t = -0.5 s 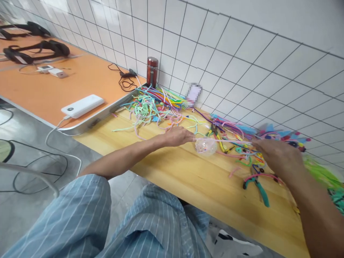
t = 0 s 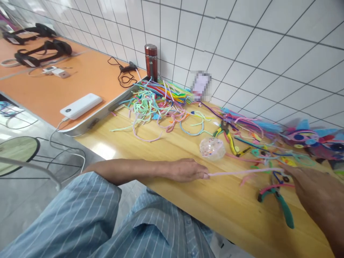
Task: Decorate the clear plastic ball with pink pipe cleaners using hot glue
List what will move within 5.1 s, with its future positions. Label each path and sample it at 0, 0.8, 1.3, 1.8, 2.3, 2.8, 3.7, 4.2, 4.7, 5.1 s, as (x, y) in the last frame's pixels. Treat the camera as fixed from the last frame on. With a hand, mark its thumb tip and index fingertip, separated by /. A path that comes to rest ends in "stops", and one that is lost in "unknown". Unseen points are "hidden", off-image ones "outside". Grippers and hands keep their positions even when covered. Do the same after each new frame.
pale pink pipe cleaner: (246, 172) (248, 182) (245, 190) (248, 185) (253, 185) (263, 193) (266, 197) (270, 192) (259, 198) (272, 205)
left hand: (209, 179)/(206, 182) (212, 182)/(202, 186) (219, 190)/(213, 198) (221, 188)/(205, 193) (216, 195)/(200, 192) (215, 197)/(196, 193) (211, 197)/(197, 195) (215, 199)/(200, 197) (217, 208)/(200, 205) (218, 207)/(204, 201)
right hand: (291, 175)/(274, 170) (290, 184)/(280, 183) (228, 186)/(219, 189) (231, 180)/(227, 187) (245, 182)/(236, 187) (294, 186)/(284, 192) (330, 199)/(330, 211) (328, 175)/(332, 200) (258, 173)/(260, 177) (246, 202)/(245, 190)

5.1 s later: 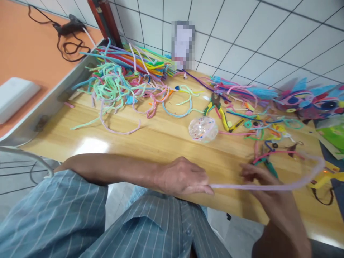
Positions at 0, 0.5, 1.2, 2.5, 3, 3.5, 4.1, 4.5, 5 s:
pale pink pipe cleaner: (271, 188) (272, 180) (245, 131) (240, 122) (248, 127) (250, 125) (232, 124) stops
clear plastic ball: (203, 130) (203, 130) (204, 130) (205, 133) (205, 135) (207, 140) (205, 164) stops
left hand: (212, 197)/(197, 190) (213, 187)/(198, 183) (200, 147)/(208, 122) (206, 148)/(211, 115) (207, 147)/(210, 122) (208, 153)/(214, 127) (211, 133)/(209, 129) (218, 146)/(218, 147) (217, 145)/(218, 146)
right hand: (240, 181)/(239, 168) (244, 173)/(234, 177) (226, 133)/(223, 136) (221, 126)/(219, 132) (225, 133)/(228, 131) (221, 134)/(225, 131) (242, 133)/(247, 134) (222, 145)/(222, 148) (217, 145)/(218, 145)

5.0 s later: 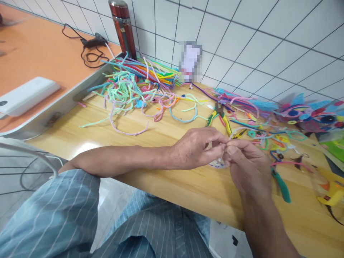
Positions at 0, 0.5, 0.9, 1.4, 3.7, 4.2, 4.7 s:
clear plastic ball: (218, 161) (218, 161) (218, 161) (218, 161) (219, 153) (216, 140) (214, 136)
left hand: (226, 146)/(226, 148) (219, 145)/(211, 146) (227, 146)/(226, 147) (221, 147)/(216, 150) (211, 167)/(223, 142) (212, 157)/(219, 128) (211, 152)/(218, 124)
right hand: (227, 145)/(228, 146) (221, 148)/(224, 143) (235, 147)/(233, 144) (223, 149)/(225, 144) unknown

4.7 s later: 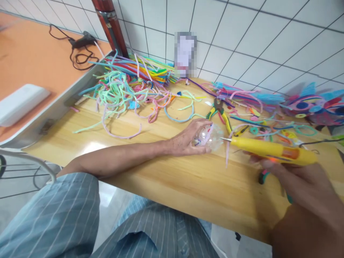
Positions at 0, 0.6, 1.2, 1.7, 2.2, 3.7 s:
yellow hot glue gun: hidden (255, 154) (255, 153) (268, 149) (285, 141) (285, 142)
left hand: (207, 154)/(215, 124) (211, 155)/(215, 124) (211, 155)/(216, 125) (211, 150)/(213, 124) (209, 125)/(215, 130) (213, 131)/(214, 127)

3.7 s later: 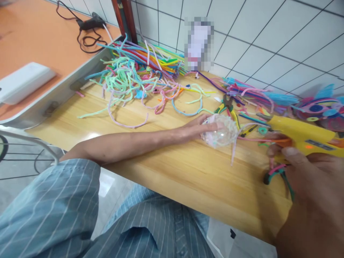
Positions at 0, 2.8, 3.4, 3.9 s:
yellow hot glue gun: (309, 138) (269, 153) stops
left hand: (225, 125)/(224, 122) (218, 151)/(228, 125) stops
right hand: (275, 147)/(276, 140) (251, 156)/(251, 158) stops

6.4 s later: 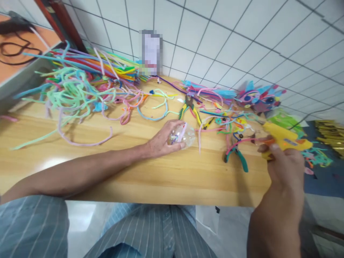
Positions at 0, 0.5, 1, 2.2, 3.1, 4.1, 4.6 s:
pale pink pipe cleaner: (202, 125) (202, 125) (202, 125) (217, 116) (207, 110) (207, 109) (200, 115)
yellow hot glue gun: (284, 137) (283, 143) (282, 148) (261, 142) stops
left hand: (184, 146)/(185, 123) (183, 143)/(184, 123) (182, 144)/(184, 123) (184, 145)/(186, 123) (183, 142)/(187, 123) (183, 136)/(185, 126) (183, 138)/(184, 126)

